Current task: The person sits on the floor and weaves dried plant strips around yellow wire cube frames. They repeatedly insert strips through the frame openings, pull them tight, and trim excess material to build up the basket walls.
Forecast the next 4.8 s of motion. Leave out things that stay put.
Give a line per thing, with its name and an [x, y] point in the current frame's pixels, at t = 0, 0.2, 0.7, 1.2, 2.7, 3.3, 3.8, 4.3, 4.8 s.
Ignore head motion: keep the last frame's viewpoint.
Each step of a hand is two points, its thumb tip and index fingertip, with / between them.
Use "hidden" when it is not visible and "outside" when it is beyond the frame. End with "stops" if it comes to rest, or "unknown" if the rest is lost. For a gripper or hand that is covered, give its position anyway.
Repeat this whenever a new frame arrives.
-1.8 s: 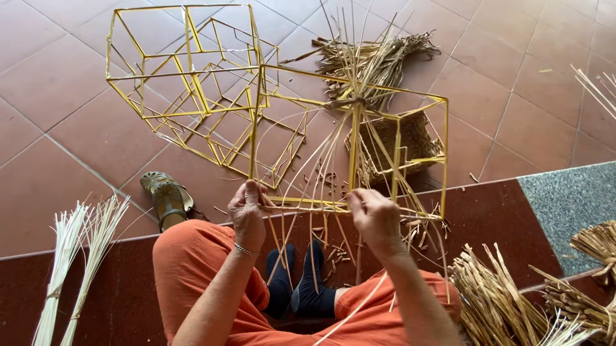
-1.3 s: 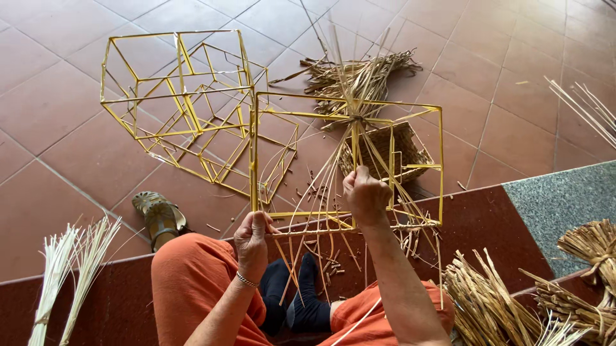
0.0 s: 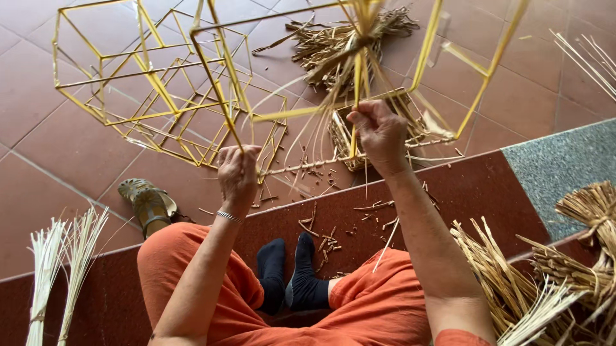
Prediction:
yellow wire frame with attached reed strips: [358, 77] [339, 97] [315, 86] [326, 80] [368, 106] [384, 146] [375, 182] [364, 188] [368, 188]
left hand: [252, 152]/[257, 152] [230, 157]/[252, 165] [206, 151]/[228, 161] [216, 135]/[237, 148] [253, 129]/[268, 147] [283, 175]/[298, 188] [290, 202]/[295, 207] [350, 173]/[343, 166] [356, 170]/[347, 179]
right hand: [355, 111]/[358, 111] [350, 116]/[346, 111] [431, 214]/[435, 208] [415, 202]/[412, 197] [421, 218]/[428, 211] [417, 131]/[407, 139] [376, 137]/[376, 139] [375, 147]/[370, 151] [378, 146]/[374, 149]

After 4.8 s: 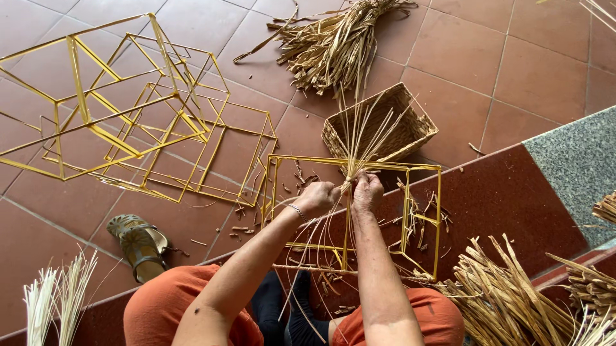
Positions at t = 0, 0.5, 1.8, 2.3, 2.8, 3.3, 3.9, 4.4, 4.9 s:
yellow wire frame with attached reed strips: [352, 213] [351, 208] [351, 205] [350, 206] [354, 203] [353, 203] [345, 175] [336, 185] [337, 185]
left hand: [341, 189]/[332, 199] [342, 212]/[325, 198] [342, 208]/[322, 200] [341, 205]/[323, 200] [298, 211]/[277, 189] [277, 208]/[290, 216] [322, 197]/[329, 196] [307, 195]/[309, 196] [317, 201]/[317, 195]
right hand: [363, 160]/[358, 164] [350, 164]/[350, 162] unknown

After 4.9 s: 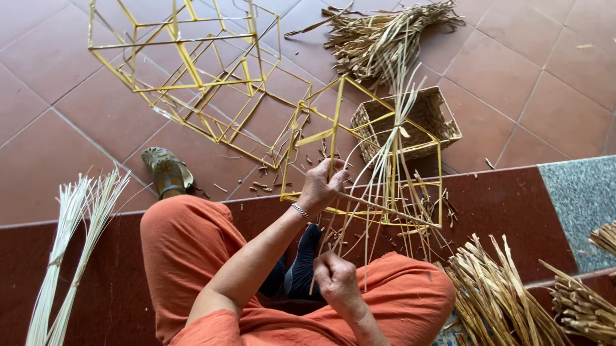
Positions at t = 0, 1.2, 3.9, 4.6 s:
left hand: [344, 170]/[345, 165] [401, 158]/[392, 149] [382, 140]/[373, 139] [378, 228]/[364, 228]
right hand: [317, 261]/[319, 266] [435, 175]/[430, 178] [444, 154]/[451, 155] [442, 179]/[448, 178]

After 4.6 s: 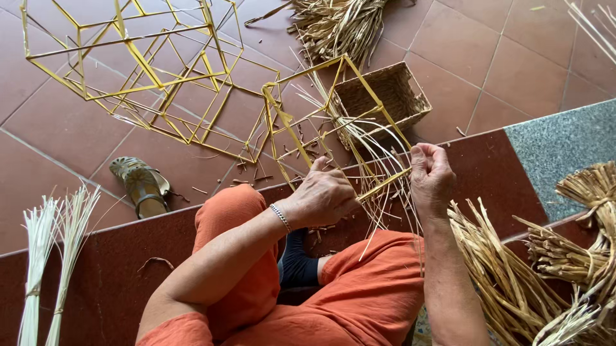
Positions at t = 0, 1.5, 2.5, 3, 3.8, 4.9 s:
left hand: [357, 204]/[344, 207] [346, 176]/[348, 170] [277, 169]/[270, 164] [277, 153]/[270, 143] [281, 161]/[280, 144] [288, 164]/[290, 153]
right hand: [414, 149]/[419, 147] [393, 179]/[392, 179] [356, 158]/[364, 160] [357, 155]/[363, 156] [318, 160]/[322, 148] [318, 163]/[328, 157]

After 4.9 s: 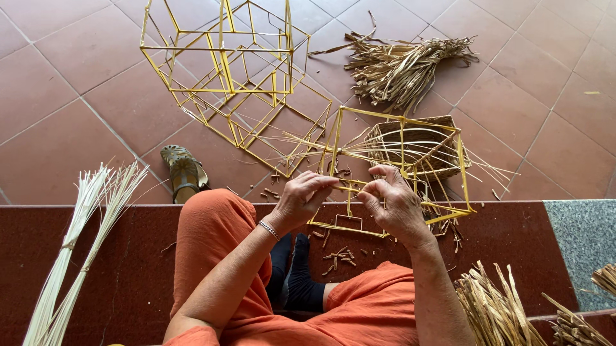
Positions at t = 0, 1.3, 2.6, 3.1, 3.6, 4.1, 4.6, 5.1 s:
yellow wire frame with attached reed strips: [393, 171] [427, 155] [430, 177] [413, 186] [401, 185] [395, 197] [392, 199] [396, 205]
left hand: [331, 190]/[335, 181] [374, 169]/[372, 175] [370, 169]/[361, 168] [380, 165]/[370, 169] [380, 195]/[382, 192] [370, 216]/[367, 222] [363, 219]/[355, 222] [369, 247]/[361, 248]
right hand: [359, 196]/[369, 193] [529, 174]/[522, 183] [582, 212]/[571, 219] [475, 183]/[460, 181] [419, 171]/[404, 182] [419, 184]/[404, 193] [404, 196]/[401, 195] [426, 202]/[417, 203]

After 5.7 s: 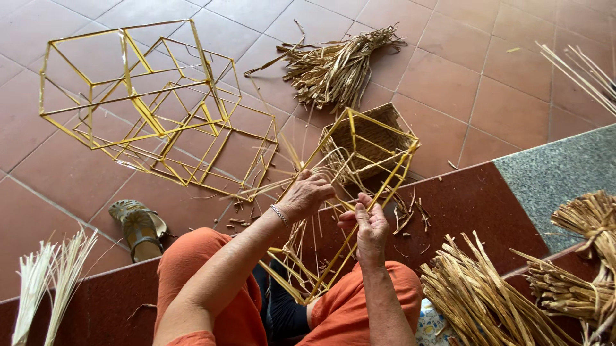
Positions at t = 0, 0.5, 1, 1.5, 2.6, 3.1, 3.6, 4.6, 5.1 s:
yellow wire frame with attached reed strips: [339, 202] [332, 208] [352, 192] [370, 173] [393, 156] [412, 155] [386, 171] [438, 154] [423, 169]
left hand: [329, 198]/[332, 195] [334, 206]/[329, 205] [344, 207]/[340, 191] [276, 180]/[281, 194] [299, 205]/[303, 205] [312, 225]/[317, 230] [335, 258]/[335, 252] [389, 204]/[395, 201] [382, 220]/[386, 215]
right hand: [360, 205]/[356, 199] [346, 209]/[343, 220] [385, 188]/[372, 199] [420, 177]/[401, 184] [439, 169]/[415, 181] [466, 179]/[439, 191] [453, 201]/[430, 212] [367, 235]/[364, 239] [360, 238]/[359, 239]

